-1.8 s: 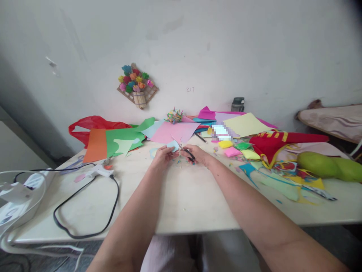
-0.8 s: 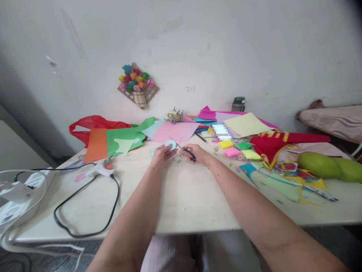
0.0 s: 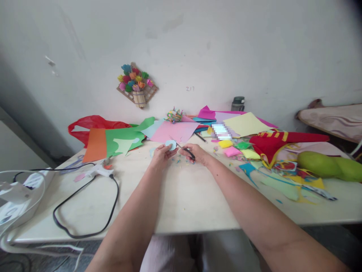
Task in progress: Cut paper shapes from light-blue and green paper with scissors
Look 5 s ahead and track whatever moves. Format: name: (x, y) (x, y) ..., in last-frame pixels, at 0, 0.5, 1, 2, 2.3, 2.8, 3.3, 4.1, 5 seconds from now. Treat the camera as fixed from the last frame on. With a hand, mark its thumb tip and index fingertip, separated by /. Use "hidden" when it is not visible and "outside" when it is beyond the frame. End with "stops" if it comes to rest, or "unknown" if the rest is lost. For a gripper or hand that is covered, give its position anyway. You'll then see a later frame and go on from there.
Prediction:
round light-blue paper piece: (171, 145) (170, 145) (171, 145) (181, 148) (176, 145) (173, 145) (174, 144) (173, 145) (171, 144)
left hand: (172, 145)/(170, 146) (171, 145)/(170, 145) (173, 145)/(169, 148) (180, 149)/(177, 150) (177, 145)/(173, 147) (174, 144)/(170, 147) (174, 144)/(171, 147) (174, 144)/(169, 147) (172, 144)/(171, 144)
right hand: (179, 152)/(181, 153) (179, 153)/(181, 152) (183, 151)/(184, 150) (183, 150)/(186, 142) (182, 150)/(185, 147) (181, 150)/(184, 153) stops

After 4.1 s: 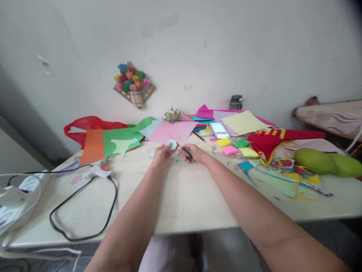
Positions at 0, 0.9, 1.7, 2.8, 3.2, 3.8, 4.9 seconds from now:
black-handled scissors: (184, 150) (184, 150) (184, 150) (183, 151) (183, 151) (183, 151) (187, 143)
round light-blue paper piece: (171, 144) (169, 144) (170, 145) (168, 146) (167, 146) (167, 144) (179, 149)
left hand: (172, 144)/(167, 147) (170, 143)/(169, 144) (171, 144)/(171, 144) (169, 144)/(169, 144) (169, 144)/(169, 144) (169, 144)/(167, 144) (179, 148)/(179, 151)
right hand: (178, 152)/(182, 153) (177, 153)/(182, 154) (177, 152)/(182, 154) (177, 154)/(182, 154) (177, 154)/(182, 154) (177, 154)/(182, 154) (181, 149)/(185, 143)

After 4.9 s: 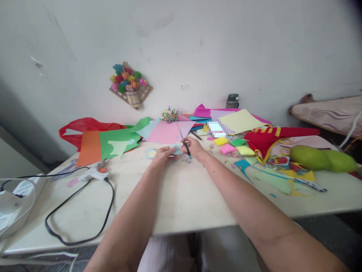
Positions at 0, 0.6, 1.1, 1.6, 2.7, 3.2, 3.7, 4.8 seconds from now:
black-handled scissors: (184, 143) (183, 148) (182, 150) stops
round light-blue paper piece: (176, 150) (170, 148) (170, 148) (170, 149) (169, 149) (168, 149) stops
left hand: (176, 148)/(177, 151) (172, 146)/(171, 148) stops
right hand: (179, 149)/(182, 143) (177, 153)/(180, 152) stops

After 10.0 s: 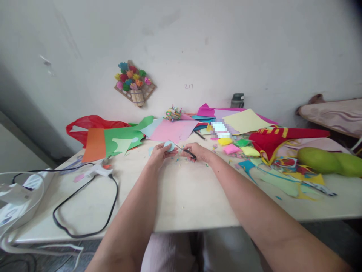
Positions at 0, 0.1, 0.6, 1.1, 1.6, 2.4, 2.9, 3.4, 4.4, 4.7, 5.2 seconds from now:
black-handled scissors: (186, 150) (186, 150) (186, 151) (186, 150) (187, 150) (189, 146) (195, 142) (202, 134) (189, 142) (192, 140) (196, 138)
round light-blue paper piece: (169, 146) (169, 146) (171, 147) (170, 147) (171, 145) (159, 138) (155, 152) stops
angular light-blue paper piece: hidden hidden hidden hidden hidden hidden (184, 150) (184, 150) (184, 150) (185, 145) (177, 144)
left hand: (172, 145)/(173, 146) (172, 145)/(172, 146) (174, 146)/(174, 147) (173, 146)/(173, 147) (172, 145)/(174, 145) (159, 140)/(157, 141) unknown
right hand: (179, 155)/(183, 155) (179, 155)/(183, 155) (179, 155)/(183, 155) (178, 155)/(184, 155) (179, 154)/(185, 153) (182, 150)/(186, 150) (189, 139)/(193, 141) (197, 136)/(200, 136) (193, 147)/(192, 144) (190, 148)/(190, 142) unknown

